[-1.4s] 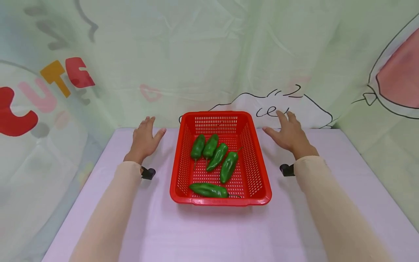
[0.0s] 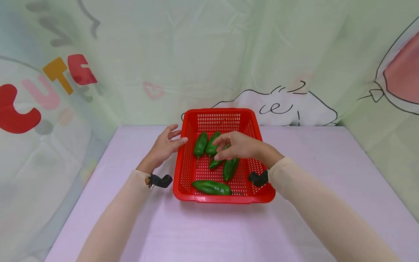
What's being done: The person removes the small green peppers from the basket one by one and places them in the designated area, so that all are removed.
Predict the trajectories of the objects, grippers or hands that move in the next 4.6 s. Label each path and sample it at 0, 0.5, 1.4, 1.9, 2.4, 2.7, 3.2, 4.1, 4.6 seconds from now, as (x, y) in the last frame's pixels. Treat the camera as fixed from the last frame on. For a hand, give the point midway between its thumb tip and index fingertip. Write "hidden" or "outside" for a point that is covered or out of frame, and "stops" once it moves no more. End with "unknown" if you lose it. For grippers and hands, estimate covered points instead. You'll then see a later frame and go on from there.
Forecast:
long green pepper: (212, 188) (212, 188) (212, 188) (216, 190) (216, 190) (216, 185) (218, 173) (223, 159) (228, 152)
right hand: (223, 153) (217, 169) (218, 184) (222, 189) (223, 190) (223, 185) (224, 174) (231, 160) (235, 153)

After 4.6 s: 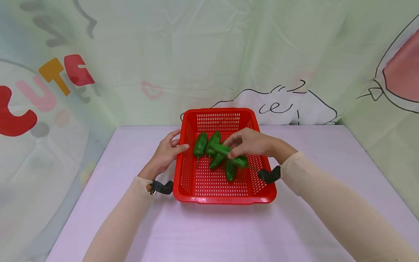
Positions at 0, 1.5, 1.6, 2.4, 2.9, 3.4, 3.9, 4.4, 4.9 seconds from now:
long green pepper: (228, 153) (250, 131) (252, 131) (265, 123) (271, 123) (274, 127) (276, 132) (278, 137) (276, 139)
right hand: (235, 153) (256, 129) (258, 127) (272, 120) (279, 119) (283, 123) (285, 128) (285, 133) (284, 136)

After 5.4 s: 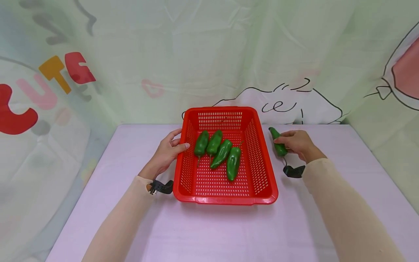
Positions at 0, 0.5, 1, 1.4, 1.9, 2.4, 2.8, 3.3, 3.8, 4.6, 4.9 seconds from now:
right hand: (286, 138) (286, 140) (286, 140) (286, 140) (290, 134) (288, 120) (276, 113) (259, 117) (247, 136) (241, 153) (239, 156)

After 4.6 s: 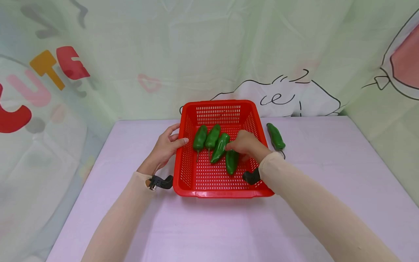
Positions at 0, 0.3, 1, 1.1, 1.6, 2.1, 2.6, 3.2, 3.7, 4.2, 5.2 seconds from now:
green pepper: (232, 158) (232, 158) (233, 160) (233, 160) (233, 157) (233, 153) (234, 150) (238, 145) (241, 141) (247, 136) (261, 130)
right hand: (240, 147) (239, 150) (237, 154) (237, 154) (238, 149) (238, 145) (238, 141) (242, 136) (246, 130) (253, 126) (267, 119)

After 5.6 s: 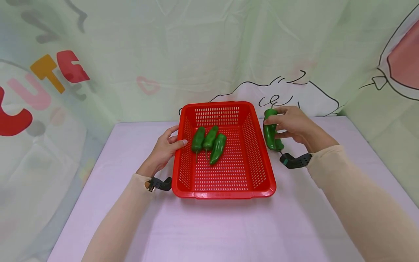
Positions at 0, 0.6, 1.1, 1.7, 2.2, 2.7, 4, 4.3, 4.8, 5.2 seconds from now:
green pepper: (270, 129) (283, 129) (288, 129) (290, 133) (288, 135) (287, 138) (285, 138) (285, 138) (285, 138) hidden
right hand: (275, 118) (289, 117) (295, 117) (299, 121) (296, 125) (295, 127) (300, 124) (296, 115) (276, 102) (255, 103)

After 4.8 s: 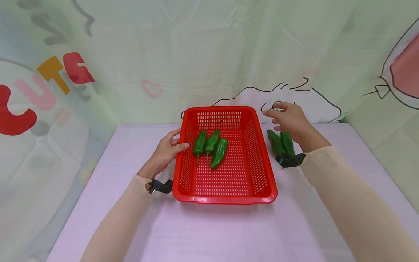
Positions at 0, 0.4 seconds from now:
right hand: (278, 108) (257, 108)

